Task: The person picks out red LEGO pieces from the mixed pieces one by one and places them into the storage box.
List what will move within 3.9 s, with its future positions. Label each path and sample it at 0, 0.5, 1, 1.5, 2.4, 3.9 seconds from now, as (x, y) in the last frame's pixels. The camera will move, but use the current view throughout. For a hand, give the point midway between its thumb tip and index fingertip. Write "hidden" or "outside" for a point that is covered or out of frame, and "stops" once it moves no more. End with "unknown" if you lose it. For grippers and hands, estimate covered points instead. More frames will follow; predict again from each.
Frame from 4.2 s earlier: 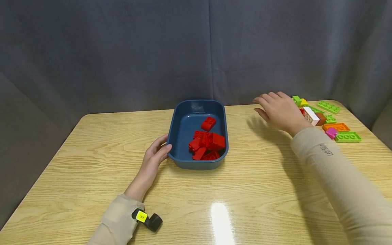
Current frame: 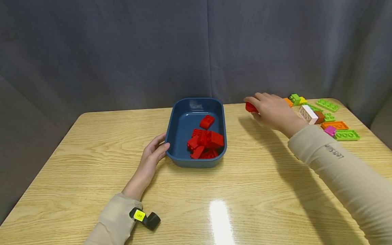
long red LEGO brick: (251, 107) (234, 106) (218, 120) (212, 124) (210, 124) (209, 125)
right hand: (247, 109) (230, 108) (215, 120) (211, 125) (214, 125) (265, 109)

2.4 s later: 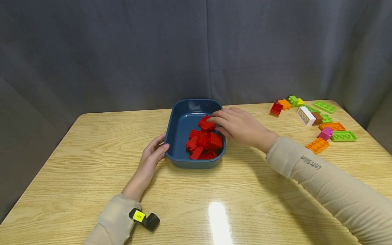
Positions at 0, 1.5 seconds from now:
right hand: (213, 126) (263, 110)

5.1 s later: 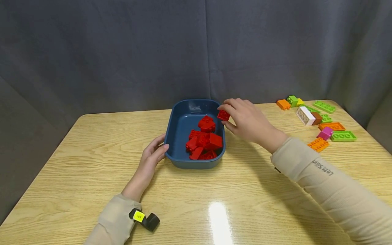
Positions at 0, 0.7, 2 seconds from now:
square red LEGO brick: (224, 115) (216, 124) (219, 128)
right hand: (220, 117) (213, 126) (232, 128)

